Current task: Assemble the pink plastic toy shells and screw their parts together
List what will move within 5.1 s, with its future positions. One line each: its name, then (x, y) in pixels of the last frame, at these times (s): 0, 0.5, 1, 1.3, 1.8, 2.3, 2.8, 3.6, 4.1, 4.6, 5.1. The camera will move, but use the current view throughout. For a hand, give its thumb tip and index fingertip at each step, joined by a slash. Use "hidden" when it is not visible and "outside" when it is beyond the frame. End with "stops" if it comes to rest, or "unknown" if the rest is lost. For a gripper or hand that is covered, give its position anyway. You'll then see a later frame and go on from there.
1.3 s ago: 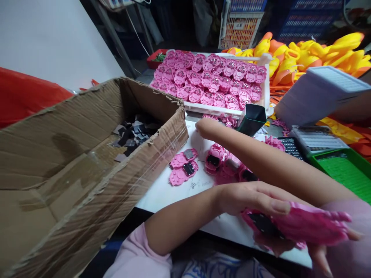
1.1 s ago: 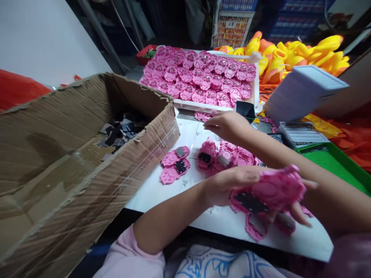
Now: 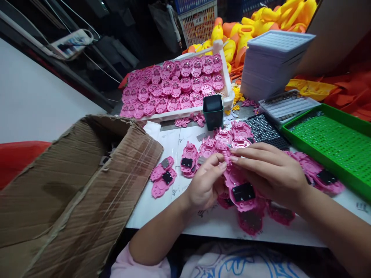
pink toy shell with black plate: (239, 185) (231, 174) (224, 176) (217, 198) (169, 150) (183, 124) (194, 135) (190, 140) (194, 136) (187, 141) (187, 141)
pink toy shell with gray plate: (162, 168) (162, 168) (162, 168) (162, 168) (162, 168) (162, 168) (162, 168) (162, 168) (162, 168) (162, 168) (169, 163)
left hand: (230, 163)/(229, 164) (223, 171)/(232, 174) (226, 175)/(229, 178) (212, 176)/(221, 181) (169, 130)/(168, 134) (180, 111)/(177, 111) (200, 127)/(198, 128) (200, 142)/(200, 136) (202, 133)/(197, 135) (174, 132)/(173, 128) (169, 175)/(168, 165)
right hand: (242, 168)/(231, 164) (237, 180)/(232, 174) (234, 188)/(228, 181) (244, 195)/(228, 185) (243, 180)/(232, 175) (241, 176)/(231, 171) (238, 175)/(230, 171) (236, 176)/(227, 175) (238, 177)/(230, 173) (239, 178)/(231, 175) (240, 181)/(230, 177)

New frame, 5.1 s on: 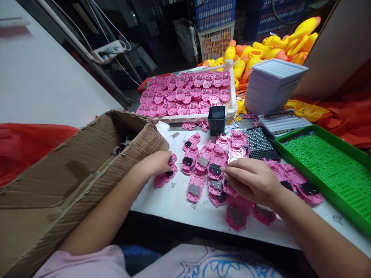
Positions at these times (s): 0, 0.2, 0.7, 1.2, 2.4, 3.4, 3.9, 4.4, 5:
pink toy shell with gray plate: (172, 159) (168, 161) (164, 135) (177, 142) (210, 148) (216, 157) (221, 179) (216, 204) (223, 184)
left hand: (171, 169)/(172, 161) (172, 168)/(169, 162) (196, 135)/(190, 131) (196, 138)/(199, 135) (212, 146)/(209, 140) (216, 156)/(213, 149) (219, 200)/(229, 179) (187, 231)/(218, 203) (212, 196)/(230, 172)
right hand: (229, 176)/(222, 172) (235, 162)/(230, 163) (235, 115)/(241, 120) (242, 117)/(242, 119) (234, 158)/(235, 157) (237, 161)/(240, 169) (227, 131)/(225, 133) unknown

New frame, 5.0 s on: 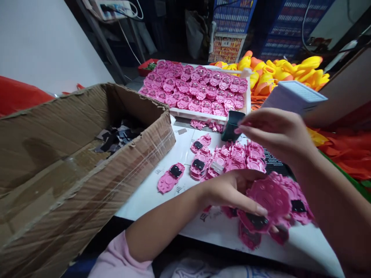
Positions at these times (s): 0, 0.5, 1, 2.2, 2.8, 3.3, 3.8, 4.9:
pink toy shell with gray plate: (267, 202) (259, 193) (262, 188) (202, 152) (203, 158) stops
pink toy shell with black plate: (171, 178) (171, 178) (171, 178) (171, 178) (173, 175) (175, 173) (181, 164) (243, 156)
left hand: (268, 221)/(274, 189) (278, 202)/(261, 172) (262, 182)/(264, 191) (209, 139)/(206, 134) (211, 141)/(208, 140) (178, 178)/(175, 166) (187, 167)/(181, 154) (247, 154)/(235, 141)
right hand: (238, 130)/(236, 127) (265, 180)/(268, 180) (269, 194)/(276, 188) (276, 187)/(276, 177) (278, 188)/(278, 181) (271, 121)/(273, 125) (256, 135)/(260, 132) (274, 161)/(270, 157)

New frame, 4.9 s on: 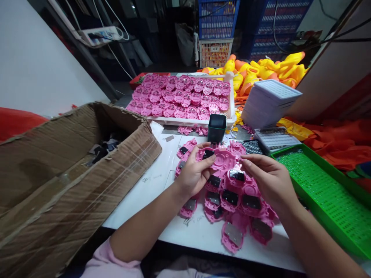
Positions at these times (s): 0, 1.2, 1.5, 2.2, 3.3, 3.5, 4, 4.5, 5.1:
pink toy shell with black plate: (217, 159) (224, 175) (229, 177) (267, 157) (249, 186) (241, 183) (237, 188) (237, 190) (239, 192)
left hand: (217, 157)/(210, 145) (230, 180)/(230, 168) (233, 184)/(233, 170) (195, 132)/(187, 133) (236, 175)/(228, 169) (231, 173)/(224, 168) (232, 174)/(228, 157) (232, 181)/(228, 167) (231, 183)/(231, 169)
right hand: (243, 161)/(242, 158) (245, 172)/(242, 170) (249, 175)/(249, 172) (263, 153)/(263, 150) (236, 178)/(234, 168) (236, 182)/(247, 164) (239, 177)/(238, 171) (236, 181)/(237, 174) (238, 184)/(238, 178)

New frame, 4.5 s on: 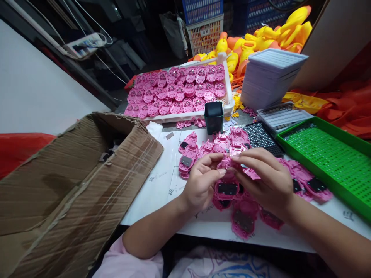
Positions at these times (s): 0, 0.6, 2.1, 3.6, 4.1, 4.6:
pink toy shell with black plate: (227, 179) (229, 181) (197, 158) (175, 149) stops
left hand: (229, 170)/(225, 156) (227, 172)/(227, 158) (197, 141)/(200, 133) (178, 139)/(176, 137) (244, 195)/(265, 189) (328, 246)/(329, 227)

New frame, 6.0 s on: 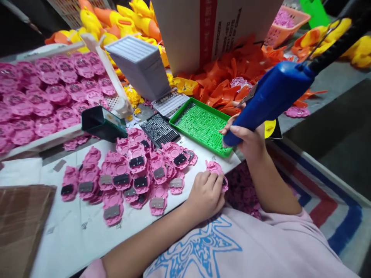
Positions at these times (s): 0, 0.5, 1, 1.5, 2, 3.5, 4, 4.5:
blue electric screwdriver: (268, 100) (260, 107) (252, 110) (254, 109) (254, 115) (224, 148) (246, 116) (248, 114)
left hand: (222, 192)/(223, 174) (222, 188)/(221, 172) (222, 188)/(220, 172) (222, 187)/(220, 172) (222, 187)/(221, 172) (219, 185)/(221, 172) (219, 185)/(221, 172) (221, 187)/(221, 172)
right hand: (230, 127)/(233, 125) (226, 127)/(233, 107) (222, 129)/(229, 121) (223, 129)/(229, 121) (233, 122)/(231, 119) (209, 160)/(207, 153) (229, 124)/(227, 119) (227, 126)/(228, 119)

